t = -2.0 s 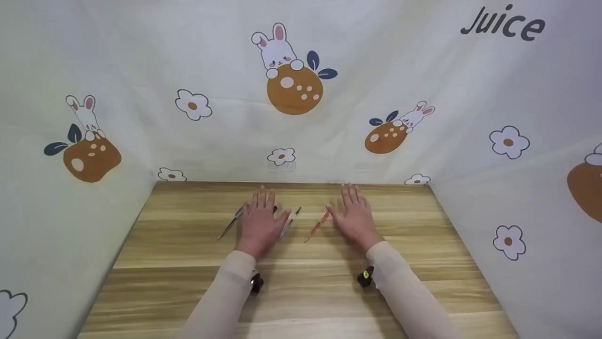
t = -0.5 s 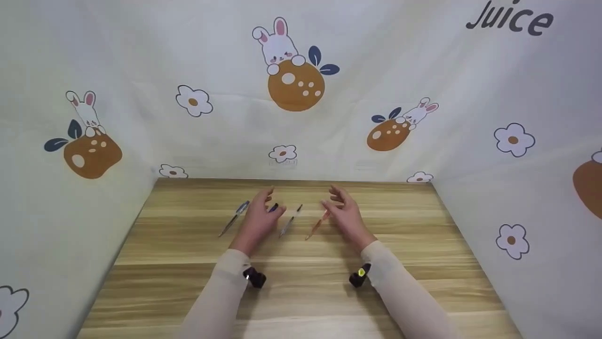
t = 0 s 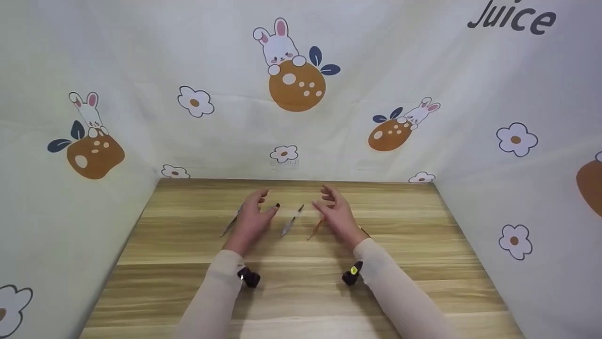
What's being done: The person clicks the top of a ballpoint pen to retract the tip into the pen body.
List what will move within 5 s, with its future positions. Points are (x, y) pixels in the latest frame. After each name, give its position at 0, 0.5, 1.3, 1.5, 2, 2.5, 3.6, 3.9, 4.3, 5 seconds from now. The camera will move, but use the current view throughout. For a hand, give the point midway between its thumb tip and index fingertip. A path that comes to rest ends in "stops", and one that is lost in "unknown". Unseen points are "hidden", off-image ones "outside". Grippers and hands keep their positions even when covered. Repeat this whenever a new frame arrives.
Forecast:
clear blue ballpoint pen: (230, 224) (230, 224) (230, 224) (230, 224) (230, 224) (230, 224) (236, 215) (235, 214) (236, 214) (245, 212)
left hand: (269, 200) (260, 202) (249, 205) (246, 206) (239, 210) (235, 214) (231, 220) (232, 221) (232, 223) (239, 222)
right hand: (313, 196) (300, 195) (282, 198) (277, 198) (268, 200) (264, 201) stops

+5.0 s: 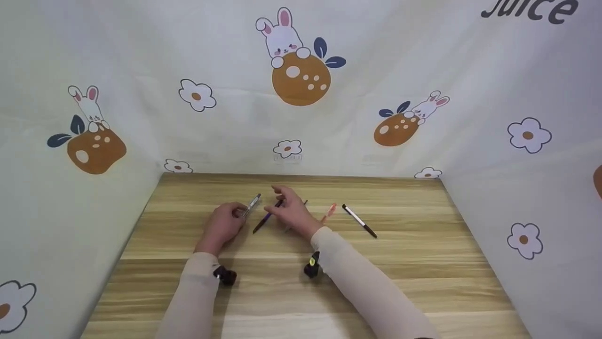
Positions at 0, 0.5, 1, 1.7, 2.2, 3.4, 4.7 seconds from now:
clear blue ballpoint pen: (246, 212) (262, 208) (274, 209) (281, 207) (287, 207) (309, 210) (319, 212)
left hand: (242, 217) (256, 214) (269, 214) (276, 216) (281, 215) (305, 219) (315, 219)
right hand: (265, 199) (273, 195) (280, 194) (282, 193) (284, 193) (304, 195) (311, 196)

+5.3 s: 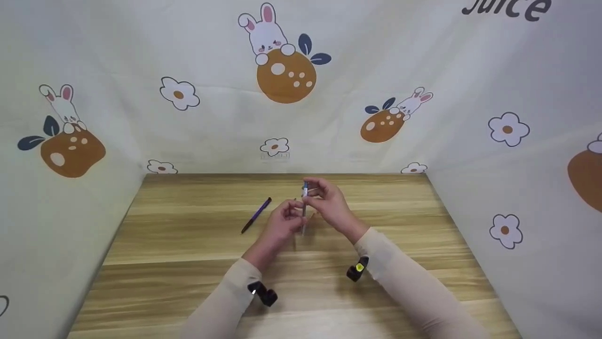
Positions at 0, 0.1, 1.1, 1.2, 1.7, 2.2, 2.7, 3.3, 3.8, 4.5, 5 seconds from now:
clear blue ballpoint pen: (304, 207) (302, 207) (284, 206) (281, 207) (272, 207) (261, 207) (250, 205) (239, 206) (234, 205) (228, 205) (227, 208)
left hand: (301, 217) (300, 216) (280, 214) (277, 215) (267, 215) (256, 214) (247, 213) (237, 212) (230, 210) (225, 209) (224, 212)
right hand: (299, 192) (298, 192) (282, 191) (279, 192) (270, 194) (260, 194) (256, 194) (249, 196) stops

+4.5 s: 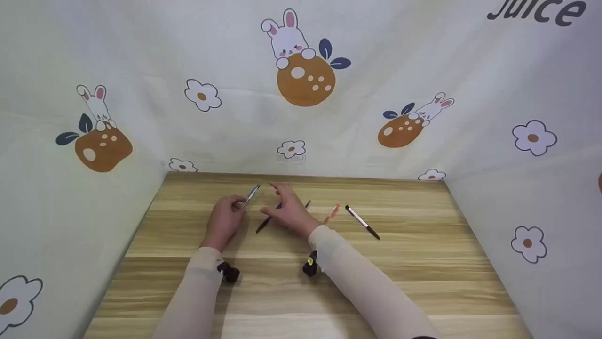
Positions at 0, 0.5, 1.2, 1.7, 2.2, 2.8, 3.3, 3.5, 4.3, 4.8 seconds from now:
purple ballpoint pen: (270, 217) (270, 217) (270, 217) (270, 217) (270, 217) (283, 221) (284, 218) stops
left hand: (241, 208) (240, 211) (240, 211) (242, 210) (255, 210) (265, 219) stops
right hand: (262, 198) (263, 198) (268, 199) (270, 199) (279, 200) (284, 206) stops

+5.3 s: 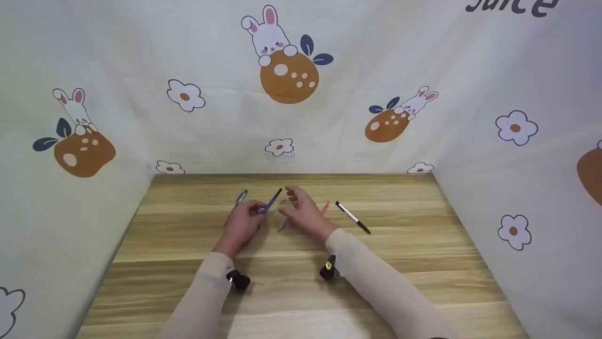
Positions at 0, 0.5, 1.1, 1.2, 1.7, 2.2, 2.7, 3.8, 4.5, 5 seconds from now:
purple ballpoint pen: (266, 208) (275, 207) (279, 206) (278, 206) (284, 205) (293, 210) (303, 215) stops
left hand: (262, 214) (268, 215) (273, 214) (274, 214) (278, 213) (288, 219) (299, 225) stops
right hand: (279, 200) (281, 194) (282, 192) (282, 192) (285, 191) (290, 193) (298, 198) stops

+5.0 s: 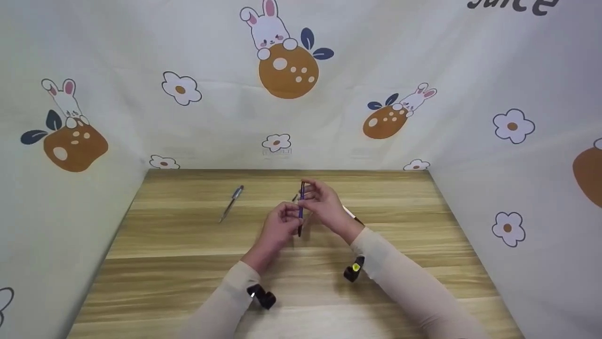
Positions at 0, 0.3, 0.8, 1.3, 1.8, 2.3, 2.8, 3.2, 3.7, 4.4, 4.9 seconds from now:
purple ballpoint pen: (301, 209) (298, 207) (290, 206) (280, 204) (271, 202) (265, 201) (258, 201) (255, 202) (251, 201) stops
left hand: (297, 219) (294, 218) (286, 216) (275, 214) (266, 211) (261, 211) (254, 209) (252, 208) (247, 208) stops
right hand: (296, 194) (293, 193) (286, 192) (276, 190) (268, 188) (263, 188) (262, 189) (265, 189) (269, 191) (271, 192) (272, 194)

